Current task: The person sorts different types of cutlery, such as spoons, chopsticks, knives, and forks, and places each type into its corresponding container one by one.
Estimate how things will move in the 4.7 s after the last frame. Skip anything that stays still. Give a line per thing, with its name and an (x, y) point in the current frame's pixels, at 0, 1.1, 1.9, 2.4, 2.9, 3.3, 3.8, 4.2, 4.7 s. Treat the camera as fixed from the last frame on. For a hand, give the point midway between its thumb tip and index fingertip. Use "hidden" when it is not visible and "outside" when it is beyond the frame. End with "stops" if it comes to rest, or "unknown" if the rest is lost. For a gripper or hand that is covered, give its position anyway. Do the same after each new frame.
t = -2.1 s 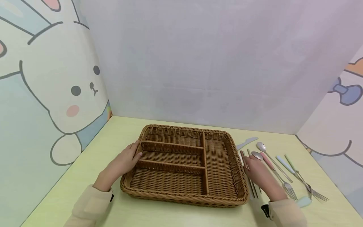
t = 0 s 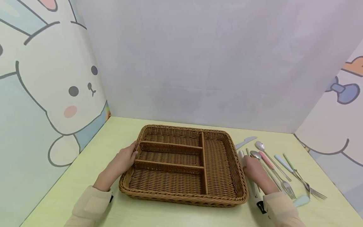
white plastic knife: (248, 174) (238, 163) (230, 171) (227, 174) stops
silver table knife: (243, 143) (243, 143) (243, 143) (243, 143) (243, 143) (243, 143) (243, 143) (243, 143) (253, 138)
right hand: (248, 169) (235, 152) (228, 167) (223, 171) (223, 169) (228, 163) (236, 146) (240, 143) (239, 145)

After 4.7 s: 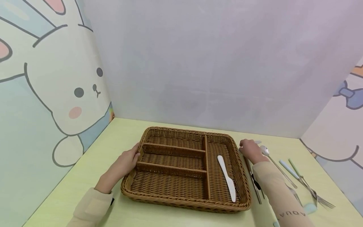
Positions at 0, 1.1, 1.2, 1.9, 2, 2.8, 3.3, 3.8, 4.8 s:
silver table knife: (257, 143) (252, 144) (252, 142) (250, 139) (251, 139) (251, 135) (244, 138) (236, 146) (228, 160)
right hand: (243, 149) (245, 151) (245, 152) (248, 151) (248, 151) (250, 147) (244, 149) (237, 158) (230, 172)

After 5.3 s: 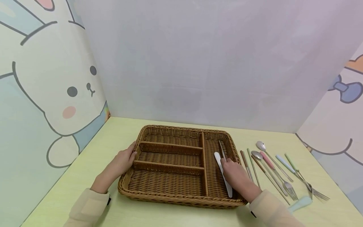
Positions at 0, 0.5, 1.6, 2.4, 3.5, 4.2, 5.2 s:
brown-handled metal chopstick: (248, 173) (248, 173) (248, 173) (248, 173) (250, 175) (250, 165) (236, 153)
right hand: (226, 168) (225, 169) (236, 157) (249, 166) (251, 170) (253, 163) (239, 155)

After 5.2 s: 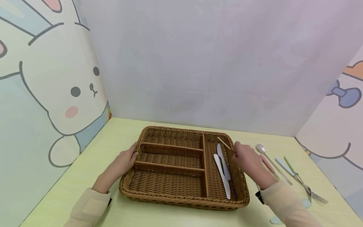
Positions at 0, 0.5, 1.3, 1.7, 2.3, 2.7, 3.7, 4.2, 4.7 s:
brown-handled metal chopstick: (238, 155) (217, 153) (184, 167) (183, 178) (179, 183) (176, 184) (174, 186) stops
right hand: (240, 157) (222, 157) (190, 169) (180, 177) (180, 190) (180, 196) (181, 189) (198, 168) (224, 153)

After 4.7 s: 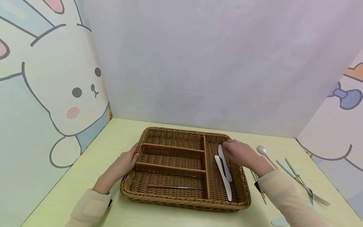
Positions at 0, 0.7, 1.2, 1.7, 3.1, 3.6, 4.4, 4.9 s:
green-handled metal chopstick: (255, 178) (255, 178) (255, 178) (255, 179) (257, 166) (251, 156) (228, 152) (211, 155)
right hand: (225, 154) (250, 163) (257, 170) (257, 173) (258, 162) (252, 155) (228, 152) (209, 156)

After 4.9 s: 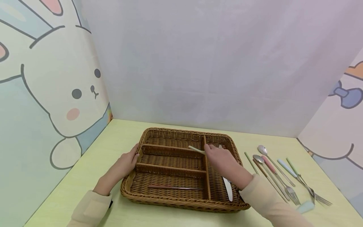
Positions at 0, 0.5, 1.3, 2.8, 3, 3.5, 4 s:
green-handled metal chopstick: (212, 156) (195, 165) (183, 177) (177, 182) stops
right hand: (209, 157) (195, 166) (182, 178) (184, 193) (184, 193) (189, 192) (188, 190)

